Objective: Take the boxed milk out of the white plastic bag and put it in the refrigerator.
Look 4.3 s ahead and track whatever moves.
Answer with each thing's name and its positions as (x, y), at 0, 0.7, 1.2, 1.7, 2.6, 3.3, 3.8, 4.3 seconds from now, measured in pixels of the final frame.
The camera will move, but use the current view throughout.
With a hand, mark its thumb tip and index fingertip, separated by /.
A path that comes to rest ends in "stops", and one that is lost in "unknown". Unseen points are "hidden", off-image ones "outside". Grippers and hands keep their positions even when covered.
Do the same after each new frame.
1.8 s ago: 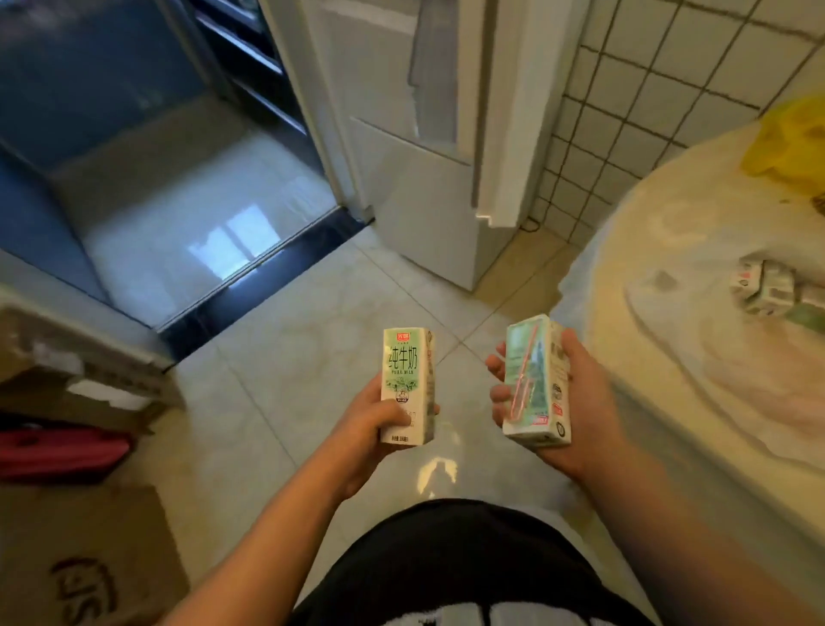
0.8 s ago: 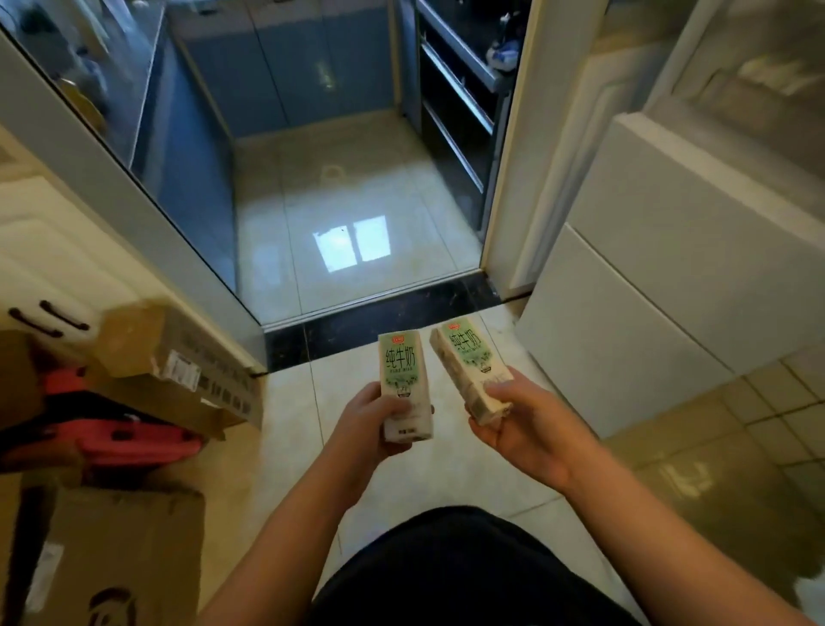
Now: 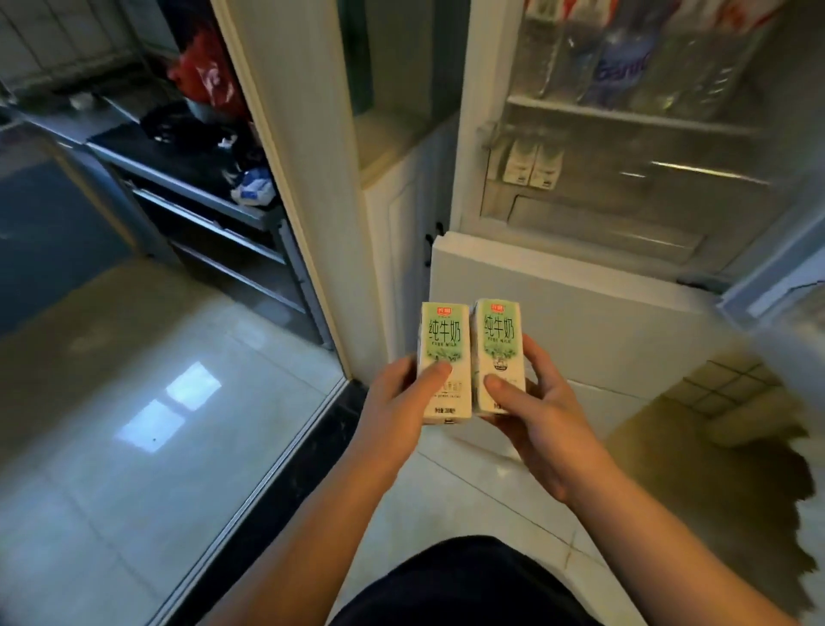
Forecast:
green and white milk carton: (446, 361) (587, 51) (601, 113) (589, 160) (578, 181) (578, 166) (578, 163) (575, 169)
green and white milk carton: (499, 356) (638, 56) (651, 102) (627, 164) (607, 185) (607, 169) (608, 164) (605, 175)
left hand: (442, 366)/(449, 354) (579, 41)/(573, 39) (601, 80)/(594, 95) (581, 149)/(585, 168) (580, 202)/(574, 167) (571, 179)/(558, 167) (573, 172)/(555, 162) (580, 111)/(570, 114)
right hand: (485, 384)/(503, 333) (622, 71)/(649, 58) (651, 74)/(644, 96) (631, 143)/(616, 178) (604, 206)/(608, 206) (604, 181)/(615, 187) (607, 173)/(619, 179) (600, 122)/(602, 112)

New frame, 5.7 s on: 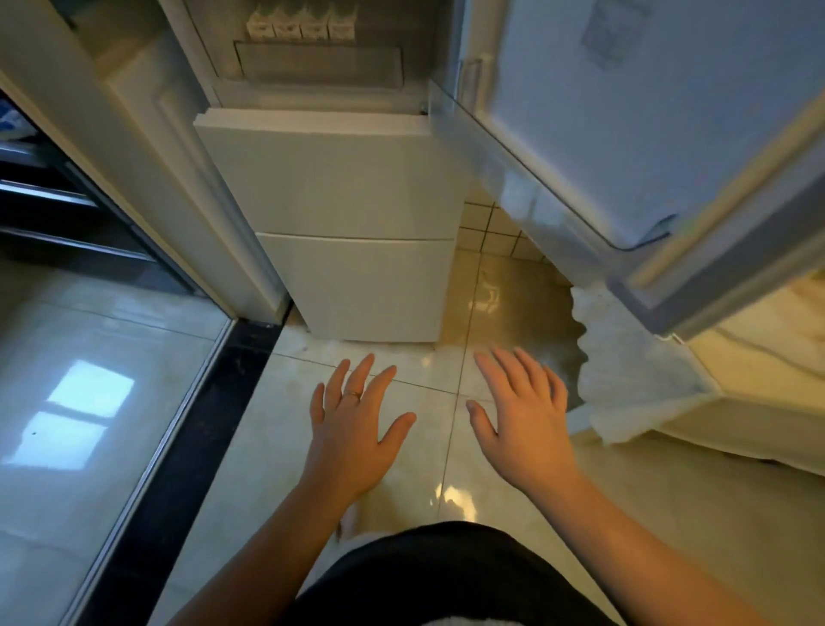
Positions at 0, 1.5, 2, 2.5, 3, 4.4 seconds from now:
white plastic bag: hidden outside outside (821, 308) (806, 291) (804, 287)
left hand: (413, 409)/(391, 364) outside outside/(814, 218) (788, 256)/(746, 234) (755, 215)/(741, 212) (758, 281)/(731, 261)
right hand: (473, 403)/(481, 360) outside outside outside outside (816, 240)/(798, 220)

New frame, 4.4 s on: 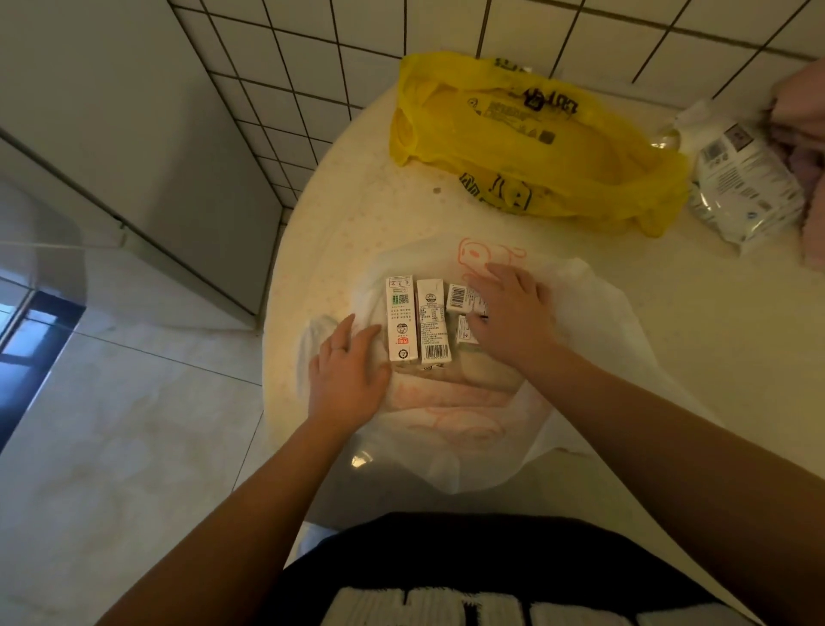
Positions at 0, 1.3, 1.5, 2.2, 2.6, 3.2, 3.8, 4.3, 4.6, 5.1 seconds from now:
green and white milk carton: (401, 319) (391, 321) (395, 337) outside outside hidden outside outside outside outside
green and white milk carton: (433, 321) (464, 322) (479, 338) (375, 534) outside outside outside outside outside outside
left hand: (386, 362)/(375, 325) (424, 342)/(402, 301) (400, 338)/(379, 306) (193, 569)/(262, 523) outside outside outside outside outside outside
right hand: (471, 310)/(468, 275) (467, 362)/(460, 336) (490, 397)/(476, 355) outside/(317, 552) outside outside outside outside outside outside

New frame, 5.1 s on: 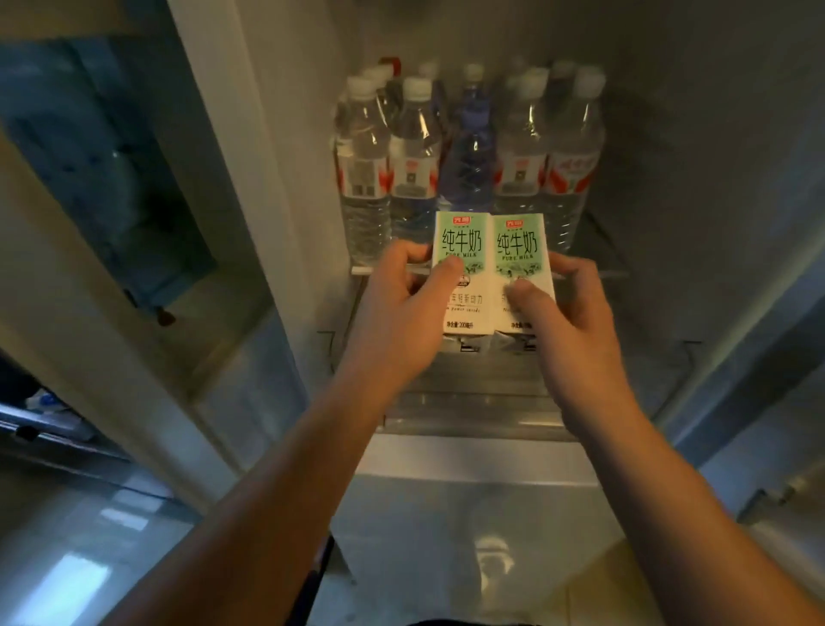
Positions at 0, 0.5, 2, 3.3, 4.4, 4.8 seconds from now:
green and white milk carton: (463, 278) (502, 284) (523, 349) (507, 316) (512, 329) (512, 329)
green and white milk carton: (522, 275) (555, 288) (562, 345) (539, 314) (542, 330) (542, 330)
left hand: (455, 255)/(446, 257) (492, 266)/(495, 286) (518, 381)/(508, 310) (503, 333)/(497, 297) (466, 526)/(436, 441) outside
right hand: (517, 282)/(528, 260) (553, 259)/(549, 286) (574, 355)/(589, 346) (539, 333)/(545, 336) (542, 561)/(568, 468) outside

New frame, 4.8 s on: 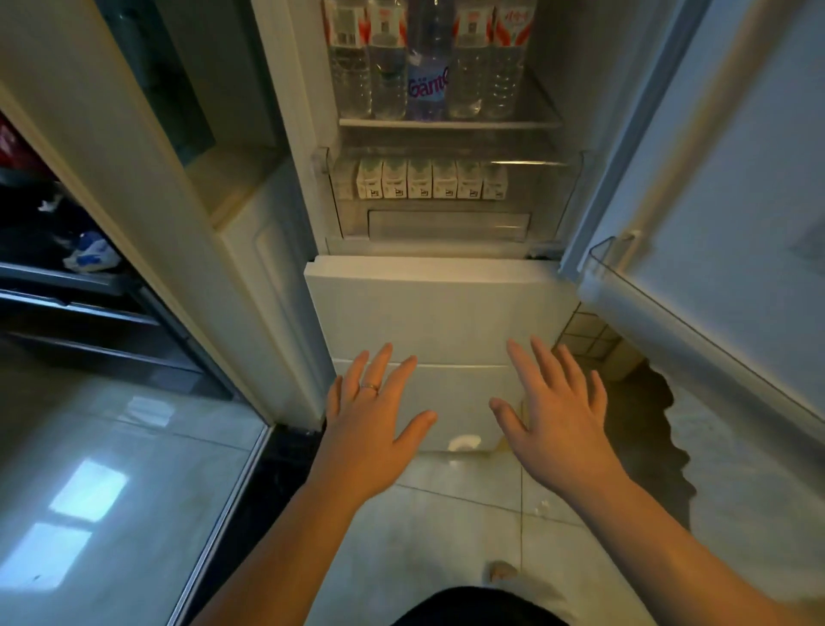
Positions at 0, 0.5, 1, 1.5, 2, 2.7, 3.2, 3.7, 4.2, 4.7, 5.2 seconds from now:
left hand: (432, 408)/(412, 353) (628, 604)/(580, 522) outside outside outside outside outside outside outside outside outside
right hand: (493, 392)/(514, 333) (678, 600)/(671, 535) outside outside outside outside outside outside outside outside outside

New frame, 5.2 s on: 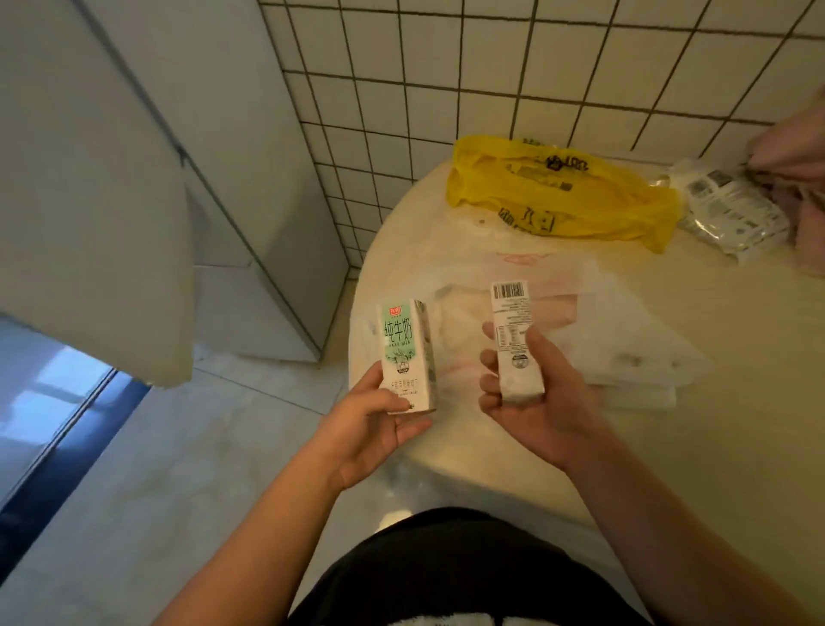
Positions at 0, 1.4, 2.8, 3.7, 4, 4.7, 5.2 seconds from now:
green and white milk carton: (406, 356) outside outside outside outside (23, 105) outside
green and white milk carton: (517, 341) outside outside outside (34, 76) (45, 103) (41, 106)
left hand: (411, 410)/(419, 361) outside outside outside outside (10, 91)/(19, 95) outside/(16, 75)
right hand: (511, 332)/(479, 334) outside outside outside outside/(23, 82) (34, 92)/(28, 105) (35, 86)/(38, 104)

